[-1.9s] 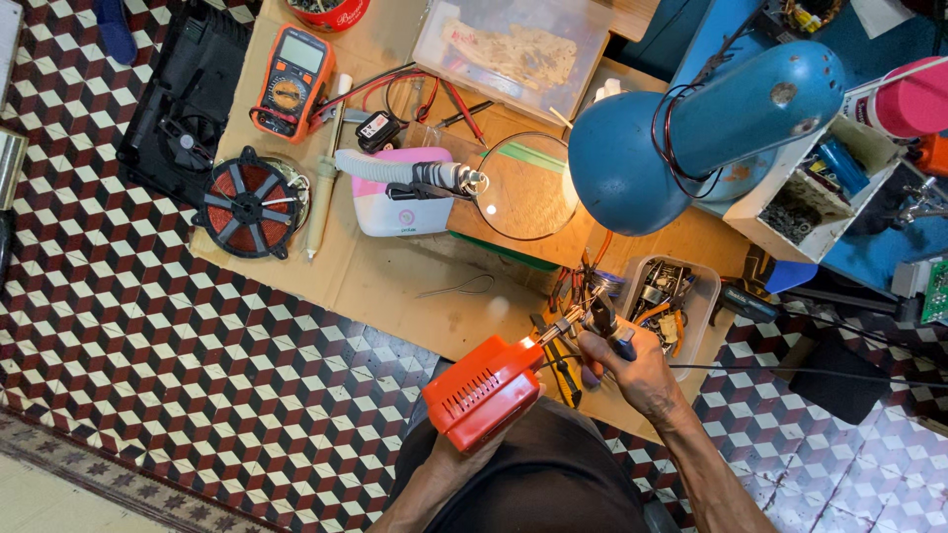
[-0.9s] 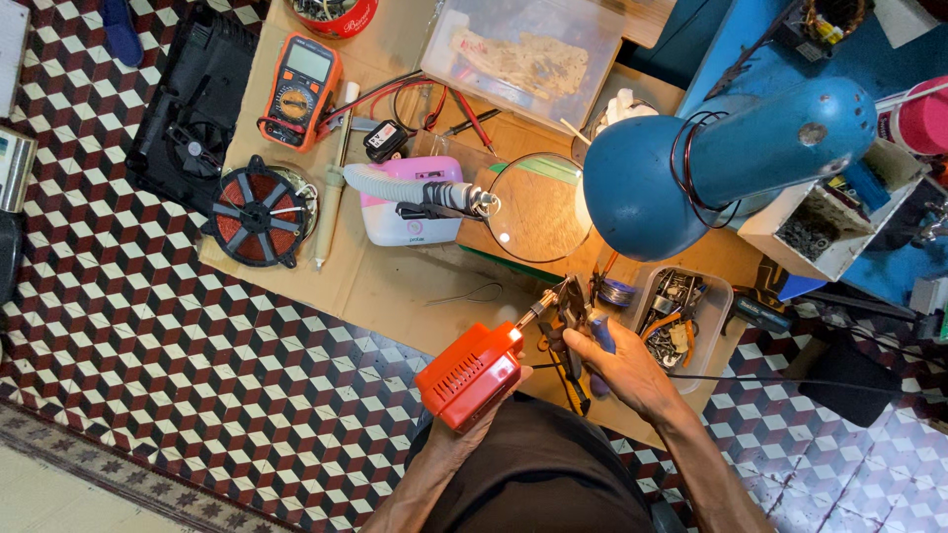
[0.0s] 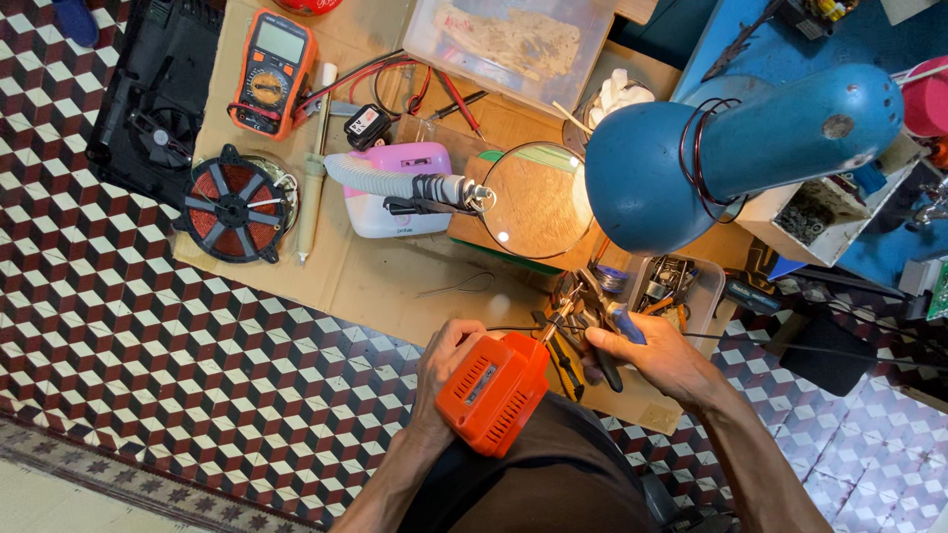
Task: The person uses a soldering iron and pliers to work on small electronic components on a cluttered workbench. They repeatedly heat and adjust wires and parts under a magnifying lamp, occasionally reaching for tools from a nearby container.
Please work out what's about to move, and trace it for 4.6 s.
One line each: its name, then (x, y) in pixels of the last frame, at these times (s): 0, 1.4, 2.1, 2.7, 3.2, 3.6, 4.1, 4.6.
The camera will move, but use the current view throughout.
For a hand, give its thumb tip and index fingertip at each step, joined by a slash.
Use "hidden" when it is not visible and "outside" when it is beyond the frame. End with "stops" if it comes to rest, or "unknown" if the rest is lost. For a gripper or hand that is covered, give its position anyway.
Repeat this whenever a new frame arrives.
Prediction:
orange soldering gun: (495, 391) (503, 391) (503, 394) (500, 387) (506, 386) (498, 382) (501, 394) (489, 434)
blue-handled pliers: (604, 318) (617, 330) (619, 332) (617, 335) (627, 343) (624, 342) (630, 351) (611, 384)
left hand: (498, 364)/(495, 339) (503, 365)/(503, 336) (496, 365)/(502, 335) (499, 360)/(504, 333) (504, 360)/(514, 333) (501, 360)/(512, 334) (507, 368)/(513, 341) (497, 406)/(504, 377)
right hand: (595, 330)/(589, 348) (609, 349)/(616, 365) (611, 347)/(618, 368) (605, 350)/(626, 375) (613, 357)/(621, 378) (613, 359)/(624, 378) (614, 361)/(632, 390) (601, 402)/(618, 425)

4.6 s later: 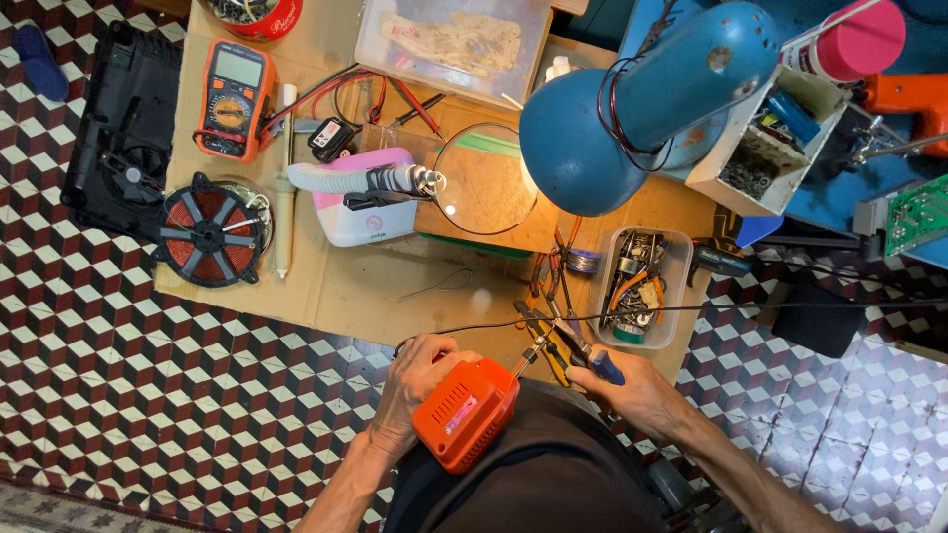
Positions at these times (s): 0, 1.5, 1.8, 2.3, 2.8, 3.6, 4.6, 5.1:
orange soldering gun: (465, 412) (385, 400) (408, 391) (497, 387) (459, 356) (362, 328) (365, 316) hidden
blue-handled pliers: (587, 355) (504, 311) (504, 311) (504, 311) (504, 311) (504, 311) (504, 311) hidden
left hand: (471, 383)/(474, 354) (436, 383)/(430, 362) (436, 384)/(437, 362) (485, 370)/(499, 348) (475, 369)/(475, 318) (330, 329)/(355, 318) (318, 280)/(331, 282) (338, 2)/(354, 42)
right hand: (577, 372)/(597, 394) (509, 400)/(526, 414) (505, 407)/(503, 405) (492, 382)/(525, 345) (419, 365)/(505, 313) (495, 433)/(535, 400) (389, 328)/(407, 323) (373, 151)/(366, 164)

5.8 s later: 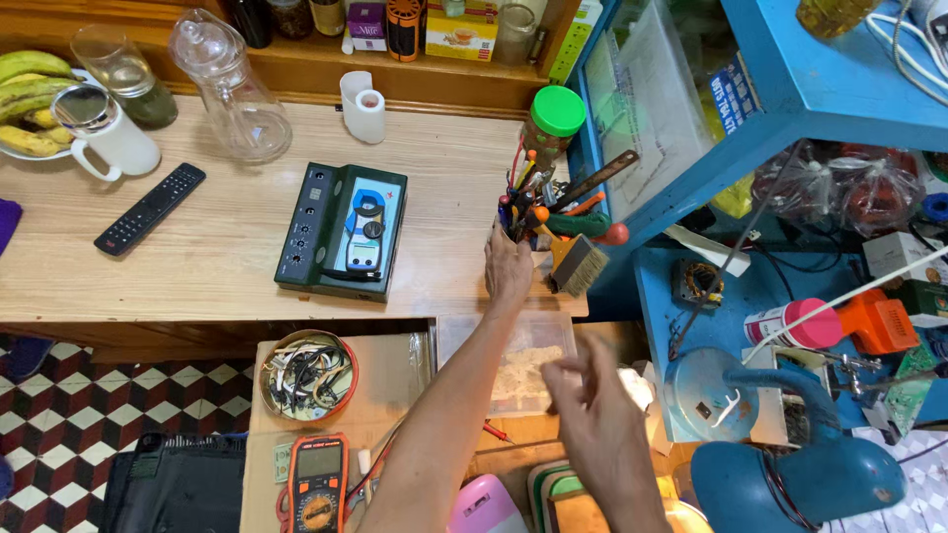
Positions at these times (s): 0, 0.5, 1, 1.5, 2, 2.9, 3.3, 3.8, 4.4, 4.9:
flat metal file: hidden hidden hidden hidden hidden (590, 228) (590, 228) hidden hidden (556, 222)
wide paintbrush: (573, 261) (584, 270) (477, 245) (499, 243) hidden hidden (494, 236) stops
white cup of tools: (533, 219) (542, 228) (509, 232) (519, 242) (508, 231) (514, 237) (516, 219) (502, 236) (494, 238) (504, 232)
left hand: (528, 242)/(497, 224) (524, 249)/(493, 222) (474, 211)/(481, 189) (523, 278)/(483, 235) (573, 290)/(540, 230) (537, 293)/(510, 238) (491, 299)/(469, 257) (562, 279)/(538, 218) (541, 294)/(520, 233) (548, 283)/(529, 230)
right hand: (553, 370)/(589, 333) (573, 287)/(596, 269) (462, 333)/(482, 296) (585, 208)/(582, 192) (577, 202)/(573, 201) (602, 178)/(599, 185) (605, 195)/(602, 210) (571, 227)/(566, 224) (572, 222)/(576, 205) (560, 221)/(557, 220)

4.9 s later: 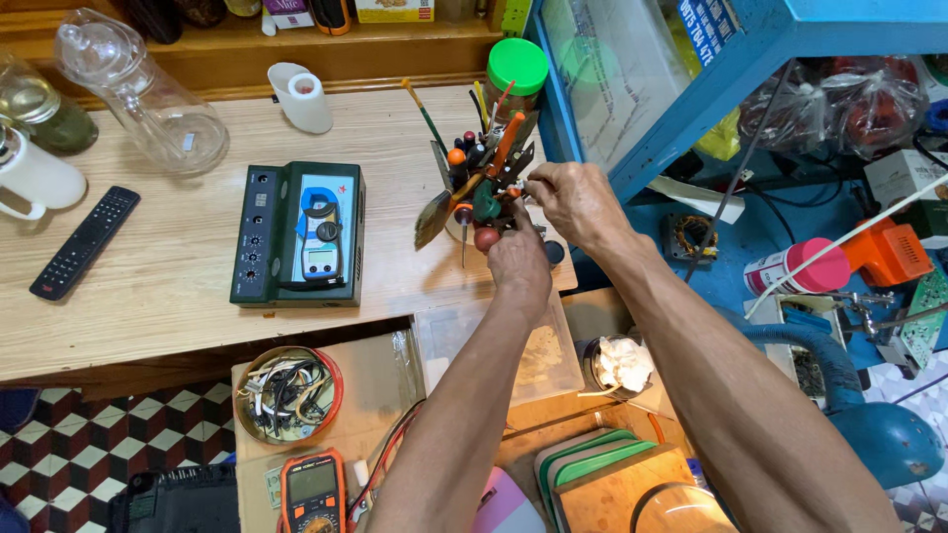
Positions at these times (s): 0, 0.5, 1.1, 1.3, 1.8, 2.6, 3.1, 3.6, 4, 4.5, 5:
flat metal file: (523, 188) (530, 190) (531, 201) (544, 199) (696, 504) outside outside outside outside (727, 510) (700, 516)
white cup of tools: (480, 200) (478, 201) (489, 208) (469, 208) (469, 214) (469, 227) (469, 227) (469, 227) (469, 227) (469, 227) hidden
left hand: (533, 248)/(506, 195) (532, 225)/(542, 222) (516, 196)/(528, 172) (502, 200)/(516, 189) (593, 267)/(623, 225) outside outside outside outside outside outside
right hand: (532, 184)/(529, 182) (534, 181)/(535, 180) (550, 201)/(548, 202) (580, 172)/(569, 181) outside outside outside outside outside (681, 482)/(670, 483) (656, 492)/(665, 501)

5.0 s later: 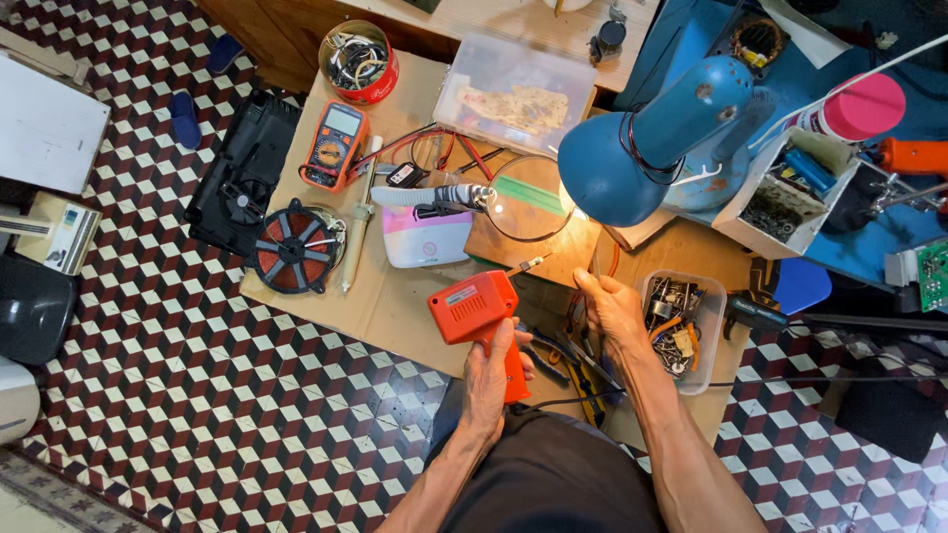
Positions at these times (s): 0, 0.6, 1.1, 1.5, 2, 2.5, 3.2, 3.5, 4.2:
orange soldering gun: (478, 312) (493, 317) (493, 322) (475, 297) (488, 311) (506, 331) (517, 329) stops
flat metal file: (592, 266) (574, 276) (562, 280) (558, 279) (560, 277) (580, 271) (561, 270) stops
left hand: (502, 328)/(513, 322) (523, 335)/(525, 338) (518, 339)/(506, 326) (491, 322)/(480, 308) (485, 313)/(474, 303) (481, 326)/(501, 325) (487, 322)/(497, 322) stops
right hand: (579, 273)/(584, 292) (583, 296)/(587, 281) (576, 305)/(574, 280) (574, 307)/(571, 282) (574, 304)/(572, 280) (589, 303)/(589, 279) (576, 305)/(573, 275) (572, 300)/(569, 271) (567, 300)/(566, 271)

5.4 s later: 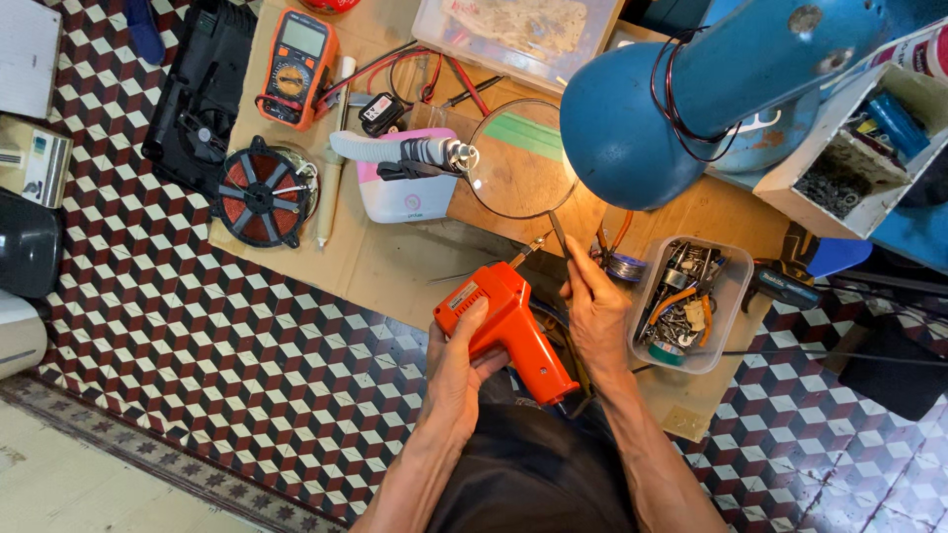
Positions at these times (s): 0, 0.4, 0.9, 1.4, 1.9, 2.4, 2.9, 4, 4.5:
flat metal file: (561, 241) (558, 243) (583, 231) (561, 251) (561, 243) (554, 243) (555, 254) (543, 231) (537, 286)
left hand: (474, 306)/(471, 295) (475, 308)/(466, 296) (496, 325)/(459, 295) (503, 327)/(472, 301) (504, 328)/(464, 302) (507, 338)/(466, 303) (508, 337)/(471, 301) (511, 335)/(469, 300) (502, 340)/(463, 299)
right hand: (573, 282)/(574, 251) (571, 278)/(573, 245) (588, 264)/(589, 233) (571, 288)/(573, 257) (570, 269)/(572, 239) (568, 282)/(566, 250) (567, 286)/(566, 252) (562, 274)/(565, 243) (538, 310)/(519, 319)

